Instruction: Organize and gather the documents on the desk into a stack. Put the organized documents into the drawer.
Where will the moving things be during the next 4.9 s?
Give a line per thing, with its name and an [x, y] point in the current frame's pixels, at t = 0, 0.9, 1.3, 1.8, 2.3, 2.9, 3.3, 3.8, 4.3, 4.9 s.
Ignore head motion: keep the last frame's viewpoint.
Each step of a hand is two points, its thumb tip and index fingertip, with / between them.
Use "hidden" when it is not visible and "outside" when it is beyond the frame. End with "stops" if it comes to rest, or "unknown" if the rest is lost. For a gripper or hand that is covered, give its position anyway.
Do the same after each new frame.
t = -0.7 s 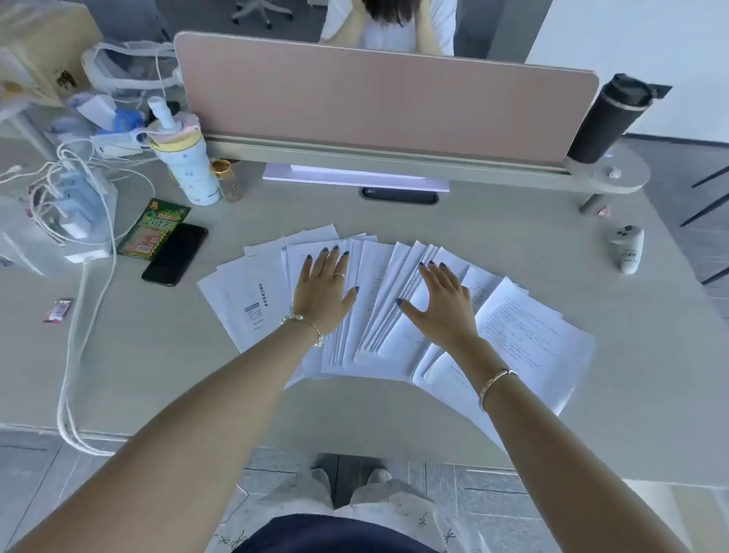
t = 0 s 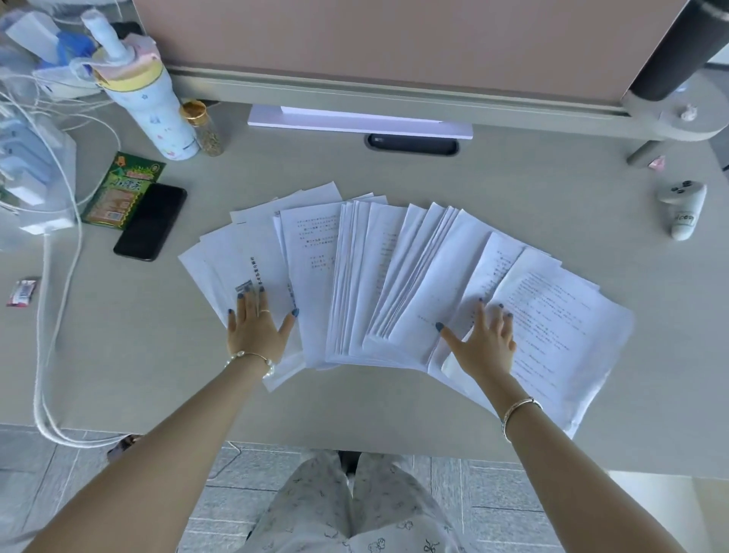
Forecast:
stack of white printed documents: [404, 291] [417, 280] [401, 277] [400, 250] [424, 177] [404, 237] [408, 222] [411, 234] [433, 258] [495, 341]
left hand: [291, 310]/[255, 284] [347, 275]/[310, 263] [363, 264]/[316, 262] [368, 263]/[357, 267] [370, 246]/[357, 216] [373, 247]/[338, 209] [370, 235]/[356, 217] [376, 260]/[356, 245] [383, 286]/[371, 273] [458, 376]/[454, 358]
right hand: [441, 324]/[485, 298] [466, 298]/[525, 285] [418, 292]/[461, 260] [416, 271]/[451, 253] [447, 234]/[465, 220] [442, 261]/[455, 246] [435, 249]/[449, 250] [418, 275]/[429, 271] [433, 295]/[440, 294] [554, 370]/[559, 342]

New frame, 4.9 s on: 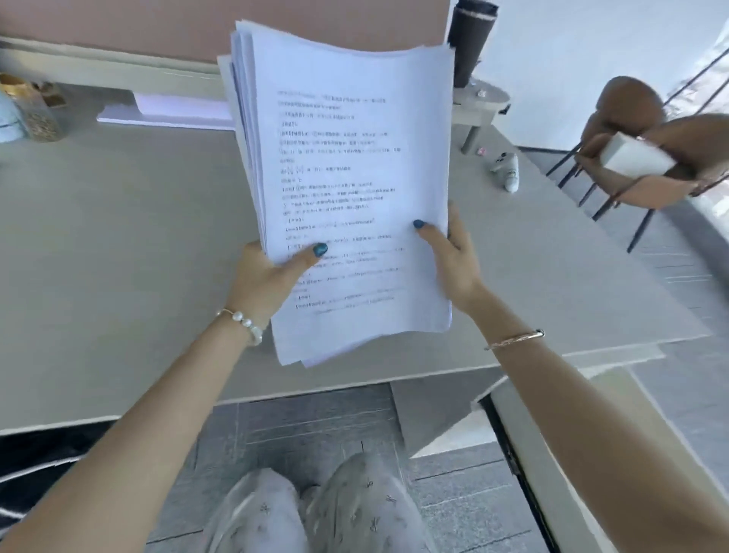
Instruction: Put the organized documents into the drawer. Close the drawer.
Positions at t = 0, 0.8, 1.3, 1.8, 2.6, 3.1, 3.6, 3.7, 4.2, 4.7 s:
stack of white printed documents: [351, 194] outside outside outside outside outside outside outside hidden hidden
light grey cabinet drawer: [604, 456] [604, 456] [604, 456] [604, 456] [586, 492] [562, 449] [546, 415] [544, 411] [528, 381] [532, 373]
left hand: [324, 247]/[316, 227] [587, 338]/[569, 318] [577, 327]/[558, 284] [563, 322]/[538, 304] [568, 329]/[540, 308] [567, 331]/[539, 307] [567, 329]/[539, 305] [566, 328]/[541, 304] [561, 329]/[552, 298] [562, 329]/[552, 298]
right hand: [417, 223]/[417, 203] [715, 383]/[700, 358] outside [687, 473]/[671, 456] outside [685, 545]/outside [627, 467]/[658, 470] [622, 456]/[652, 465] [569, 397]/[601, 387] [564, 381]/[595, 375]

